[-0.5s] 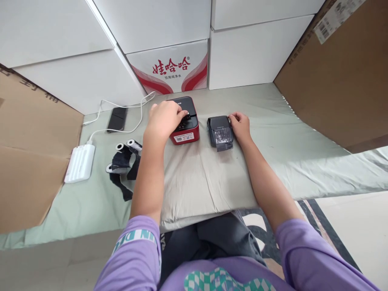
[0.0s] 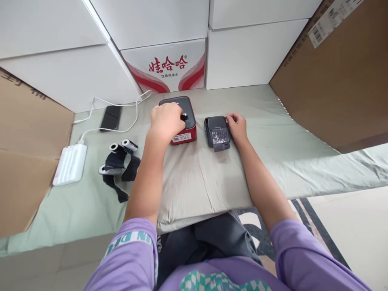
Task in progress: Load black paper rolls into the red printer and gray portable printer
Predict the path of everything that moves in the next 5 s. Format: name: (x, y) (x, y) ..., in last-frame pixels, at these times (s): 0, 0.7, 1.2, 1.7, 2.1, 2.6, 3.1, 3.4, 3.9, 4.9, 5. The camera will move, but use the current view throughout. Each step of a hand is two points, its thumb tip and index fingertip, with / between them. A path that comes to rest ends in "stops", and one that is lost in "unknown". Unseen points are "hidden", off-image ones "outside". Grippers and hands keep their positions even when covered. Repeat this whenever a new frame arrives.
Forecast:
left hand: (182, 121)/(183, 120) (226, 139)/(215, 121) (212, 133)/(207, 122) (214, 136)/(209, 124) (215, 137)/(210, 125) (217, 138)/(212, 126) (216, 137)/(210, 126) (213, 136)/(209, 127) (211, 136)/(209, 127) (208, 138)/(208, 127) (208, 140)/(208, 129)
right hand: (227, 117)/(226, 120) (227, 117)/(226, 120) (228, 112)/(226, 120) (232, 109)/(228, 110) stops

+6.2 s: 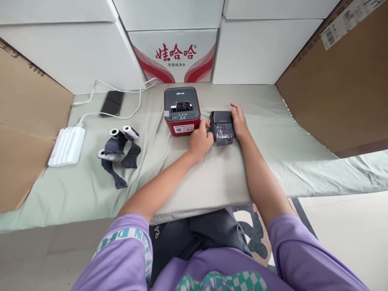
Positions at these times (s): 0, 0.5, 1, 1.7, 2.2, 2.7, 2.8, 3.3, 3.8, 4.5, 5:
thin black paper roll with streaked tail: (224, 132) (224, 132) (224, 132) (224, 132) (224, 132) (221, 121) (221, 118) (225, 103) (129, 108) (145, 132) (145, 132)
white-cored roll with black paper tail: (108, 155) (108, 155) (108, 155) (108, 155) (108, 155) (108, 155) (108, 155) (108, 155) (108, 155) (108, 155) (98, 165)
right hand: (233, 107)/(228, 104) (229, 116)/(226, 108) (228, 118)/(226, 108) (228, 109)/(226, 104) (226, 119)/(223, 116) (225, 123)/(222, 118) (226, 121)/(224, 115) (231, 107)/(232, 98) (144, 110)/(132, 101) (100, 140)/(78, 135) (102, 151)/(73, 155)

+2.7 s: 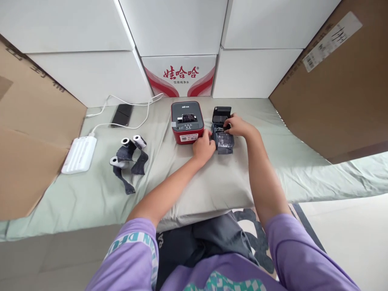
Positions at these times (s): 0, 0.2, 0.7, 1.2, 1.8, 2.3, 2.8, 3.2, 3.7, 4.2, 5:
thin black paper roll with streaked tail: (222, 131) (223, 128) (225, 116) (146, 121) (152, 141) stops
white-cored roll with black paper tail: (119, 163) (119, 163) (119, 163) (119, 163) (119, 163) (110, 172) (165, 106) (222, 125) (221, 129) stops
left hand: (209, 141)/(211, 135) (209, 141)/(211, 135) (210, 141)/(211, 134) (210, 141)/(211, 134) (211, 141)/(212, 133) (211, 140)/(211, 133) (210, 141)/(211, 134) (210, 141)/(211, 135) (210, 141)/(211, 135) (210, 141)/(211, 135) (213, 136)/(214, 126)
right hand: (225, 133)/(223, 128) (226, 131)/(224, 125) (230, 119)/(231, 111) (157, 122)/(147, 115) (115, 148)/(96, 144) (116, 158)/(90, 162) (185, 105)/(173, 69) (219, 128)/(219, 114) (221, 128)/(219, 116) (232, 116)/(231, 111) (225, 127)/(222, 119)

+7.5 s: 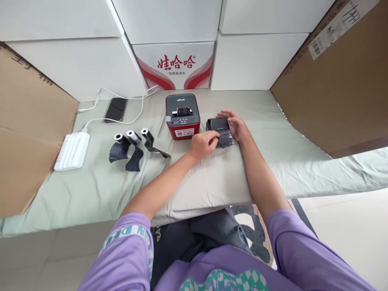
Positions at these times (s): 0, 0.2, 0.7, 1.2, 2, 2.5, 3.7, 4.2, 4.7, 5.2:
white-cored roll with black paper tail: (223, 137) (220, 126) stops
left hand: (215, 137)/(219, 137) (195, 111)/(200, 110) (170, 118)/(163, 120) (171, 121)/(158, 120) (172, 121)/(161, 120) (171, 120)/(162, 122) (171, 104)/(167, 97) (172, 103)/(167, 98) (183, 109)/(183, 106) (185, 107)/(181, 110)

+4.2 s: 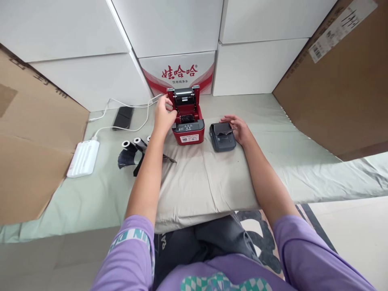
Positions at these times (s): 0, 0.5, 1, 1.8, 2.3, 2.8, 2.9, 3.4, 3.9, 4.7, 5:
black paper roll with mottled tail: (187, 119) (186, 119) (187, 120) (185, 105) (91, 71) (111, 145) (112, 150) (119, 154) stops
black paper roll with dark tail: (129, 149) (129, 149) (129, 149) (129, 149) (129, 149) (129, 149) (129, 149) (128, 146) (167, 103) (184, 114) (189, 122)
left hand: (176, 110)/(171, 106) (187, 116)/(187, 113) (189, 114)/(185, 117) (188, 107)/(184, 109) (102, 82)/(84, 51) unknown

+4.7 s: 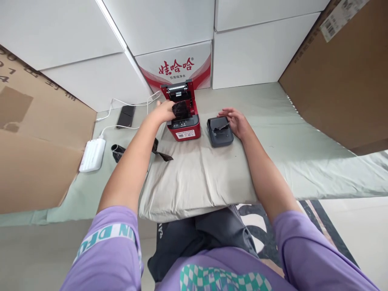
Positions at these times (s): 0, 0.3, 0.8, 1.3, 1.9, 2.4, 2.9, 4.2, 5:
black paper roll with dark tail: (179, 110) (184, 118) (183, 117) (181, 107) (184, 116) (185, 113) (180, 108) stops
left hand: (177, 116)/(177, 114) (169, 91)/(172, 90) (189, 123)/(185, 119) (188, 110)/(185, 108) (185, 124)/(192, 111) (185, 120)/(186, 107) (196, 121)/(198, 116) (218, 148)/(214, 136) (217, 146)/(213, 136)

